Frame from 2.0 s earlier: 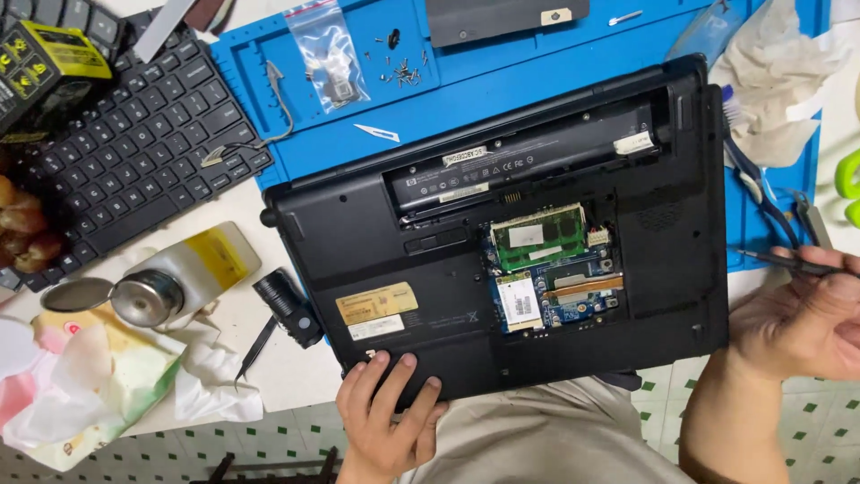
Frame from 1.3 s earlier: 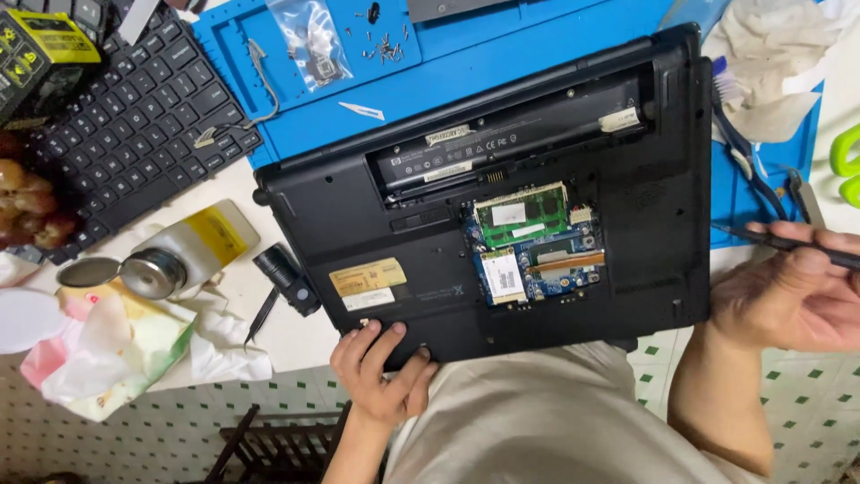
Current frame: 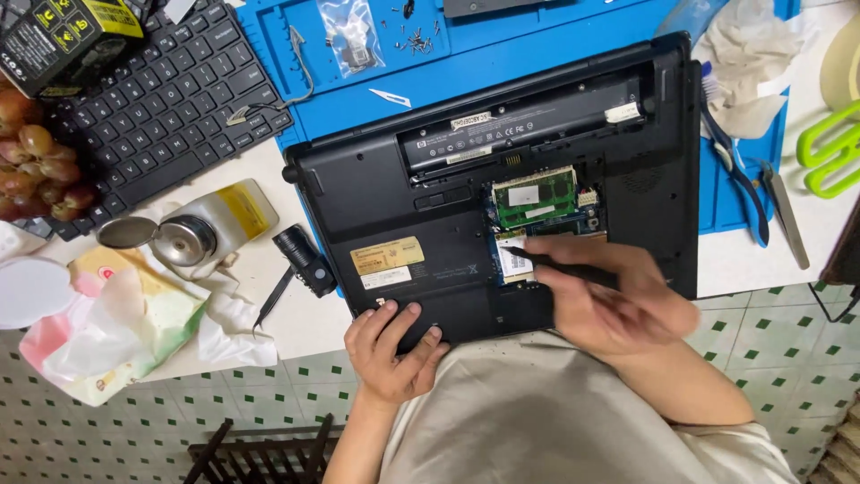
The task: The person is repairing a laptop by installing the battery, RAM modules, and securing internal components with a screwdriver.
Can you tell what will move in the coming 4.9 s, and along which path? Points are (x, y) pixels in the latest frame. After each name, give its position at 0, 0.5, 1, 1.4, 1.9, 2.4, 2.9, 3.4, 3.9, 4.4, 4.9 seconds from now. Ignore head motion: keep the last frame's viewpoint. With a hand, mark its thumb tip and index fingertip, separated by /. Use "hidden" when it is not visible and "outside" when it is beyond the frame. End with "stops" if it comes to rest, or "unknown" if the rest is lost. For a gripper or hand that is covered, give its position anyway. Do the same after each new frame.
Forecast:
black precision screwdriver: (571, 269) (533, 248) (517, 259) (540, 245) (540, 251) (537, 256) (506, 256) (540, 256) (545, 257) (541, 271) (504, 254)
right hand: (547, 286)/(578, 260) (507, 257)/(557, 247) (514, 266)/(505, 241) (506, 255)/(506, 237) (514, 258)/(506, 239) (498, 253)/(499, 262) (513, 261)/(509, 255) (510, 254)/(507, 254) (515, 255)/(511, 252) (479, 261)/(504, 279) (516, 261)/(516, 253)

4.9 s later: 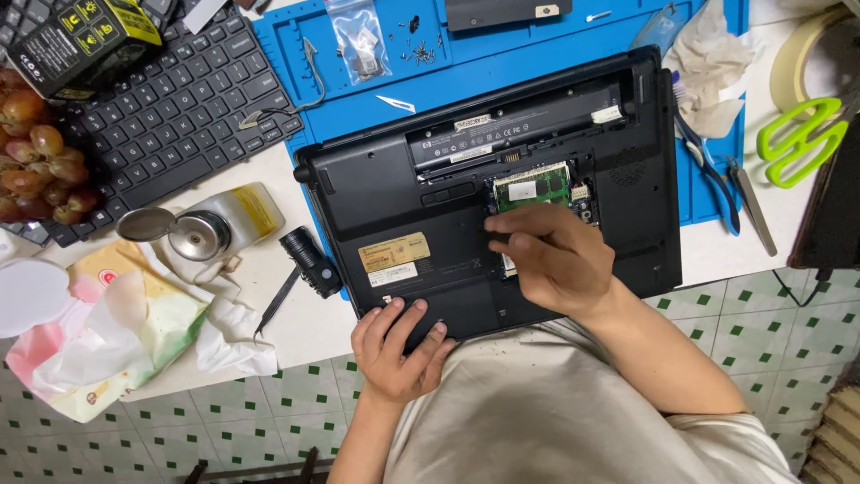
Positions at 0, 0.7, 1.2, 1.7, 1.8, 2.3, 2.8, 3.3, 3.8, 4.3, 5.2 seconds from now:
black precision screwdriver: (503, 238) (538, 252) (547, 231) (516, 228) (511, 228) (502, 233) (567, 204) (576, 202) (580, 203) (559, 211) (527, 238)
left hand: (450, 343)/(443, 330) (450, 343)/(446, 330) (452, 341)/(445, 328) (451, 340)/(446, 328) (452, 340)/(445, 327) (455, 335)/(450, 328) (507, 276)/(505, 237) (470, 260)/(496, 243) (484, 260)/(489, 251) (457, 272)/(428, 244) (433, 285)/(412, 264)
right hand: (514, 245)/(514, 236) (514, 249)/(509, 244) (510, 239)/(517, 235) (520, 232)/(529, 224) (522, 232)/(521, 225) (504, 236)/(511, 229) (548, 217)/(600, 171) (548, 219)/(624, 178) (545, 221)/(618, 178) (539, 212)/(548, 208) (514, 240)/(517, 228)

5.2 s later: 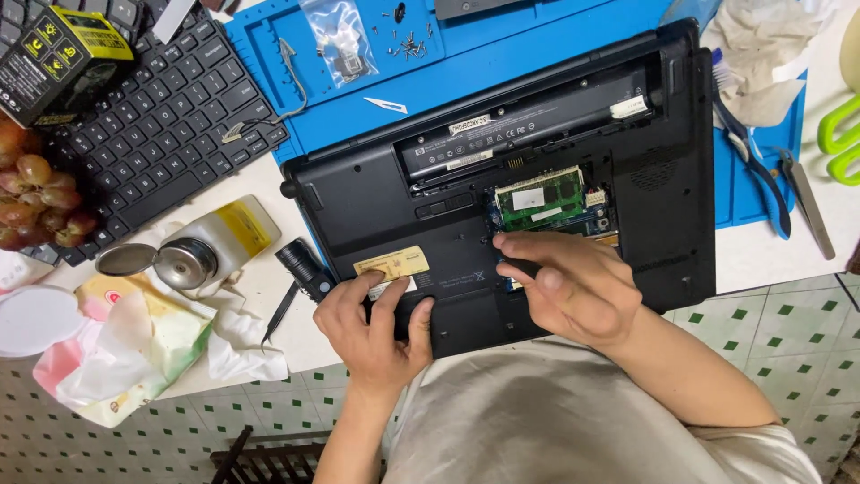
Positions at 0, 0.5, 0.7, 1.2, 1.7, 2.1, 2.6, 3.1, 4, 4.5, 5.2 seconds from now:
black precision screwdriver: (524, 266) (512, 268) (541, 254) (520, 250) (507, 254) (529, 256) (542, 250) (516, 257) (522, 255) (554, 266) (515, 262)
left hand: (428, 305)/(406, 282) (425, 303)/(406, 285) (423, 303)/(407, 284) (423, 305)/(406, 286) (424, 303)/(407, 286) (423, 300)/(407, 286) (419, 300)/(406, 287) (427, 405)/(445, 371) (549, 380)/(567, 358) (464, 285)/(458, 272) (459, 442)/(458, 405)
right hand: (510, 266)/(510, 258) (510, 269)/(514, 281) (495, 259)/(500, 260) (506, 255)/(502, 238) (501, 267)/(500, 243) (486, 263)/(484, 255) (500, 268)/(494, 234) (520, 260)/(513, 245) (524, 254)/(532, 250) (513, 263)/(522, 266) (518, 259)/(530, 271)

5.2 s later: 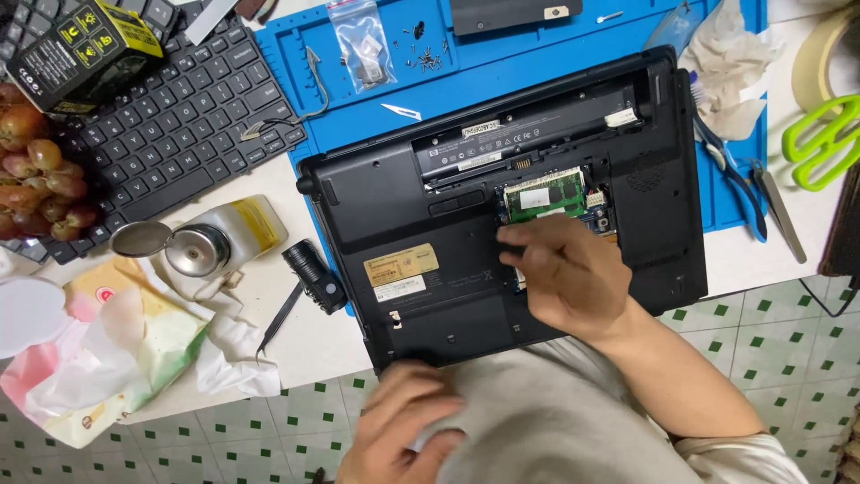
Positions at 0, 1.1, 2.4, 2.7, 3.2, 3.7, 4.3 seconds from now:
black precision screwdriver: (513, 249) (513, 242) (551, 221) (566, 206) (599, 210) outside outside
left hand: (460, 433)/(458, 398) (342, 342)/(344, 342) (345, 339)/(347, 340) (471, 298)/(452, 264) (531, 255)/(525, 255) outside outside
right hand: (514, 252)/(530, 250) (514, 253)/(513, 240) (527, 235)/(595, 197) (539, 225)/(617, 166) (574, 233)/(664, 170) (842, 168)/outside (800, 192)/outside

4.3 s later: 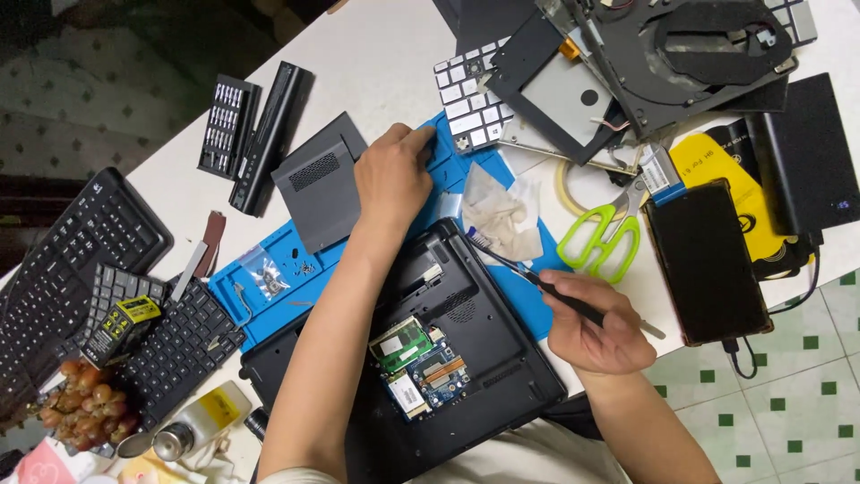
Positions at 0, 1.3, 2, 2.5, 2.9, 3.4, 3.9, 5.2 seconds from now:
black precision screwdriver: (567, 301) (410, 409) (355, 389) (350, 393) (328, 404) hidden hidden (300, 421)
left hand: (418, 153)/(430, 134) (273, 464)/(265, 454) (282, 472)/(286, 466) (284, 475)/(288, 466) (283, 476)/(288, 466) (282, 481)/(287, 468) outside/(284, 472) (301, 409)/(306, 403)
right hand: (554, 307)/(610, 319) (394, 405)/(401, 395) (368, 392)/(346, 382) (353, 395)/(338, 394) (336, 406)/(317, 405) (330, 400)/(320, 406) (315, 407)/(307, 412) (309, 432)/(323, 421)

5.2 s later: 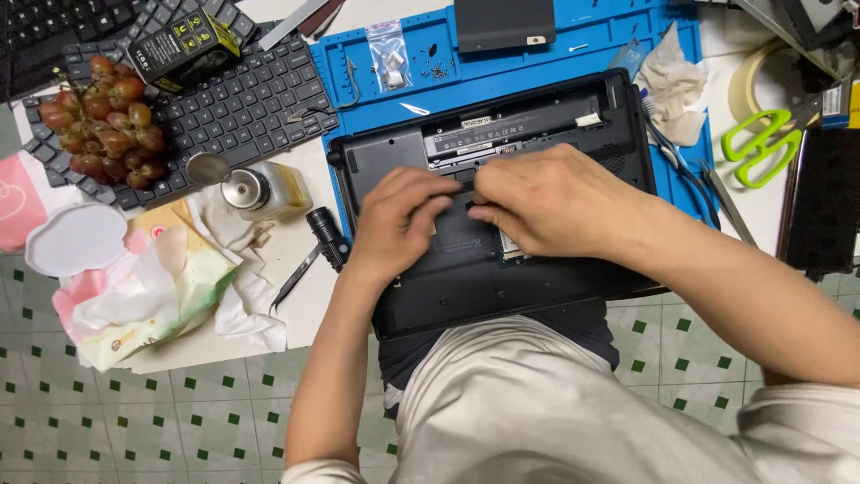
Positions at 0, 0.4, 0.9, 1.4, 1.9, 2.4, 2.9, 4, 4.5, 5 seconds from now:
left hand: (444, 197)/(456, 190) (334, 253)/(339, 244) (341, 269)/(351, 268) (344, 274)/(353, 272) (347, 277)/(353, 272) (444, 210)/(455, 213) (464, 199)/(469, 210) (450, 200)/(455, 196) (459, 190)/(457, 200) (460, 195)/(452, 203)
right hand: (474, 209)/(492, 204) (488, 189)/(513, 198) (487, 204)/(503, 205) (508, 204)/(520, 213) (484, 219)/(508, 215) (469, 210)/(476, 203) (439, 172)/(454, 204) (430, 191)/(473, 212) (451, 159)/(457, 218) (426, 198)/(472, 230)

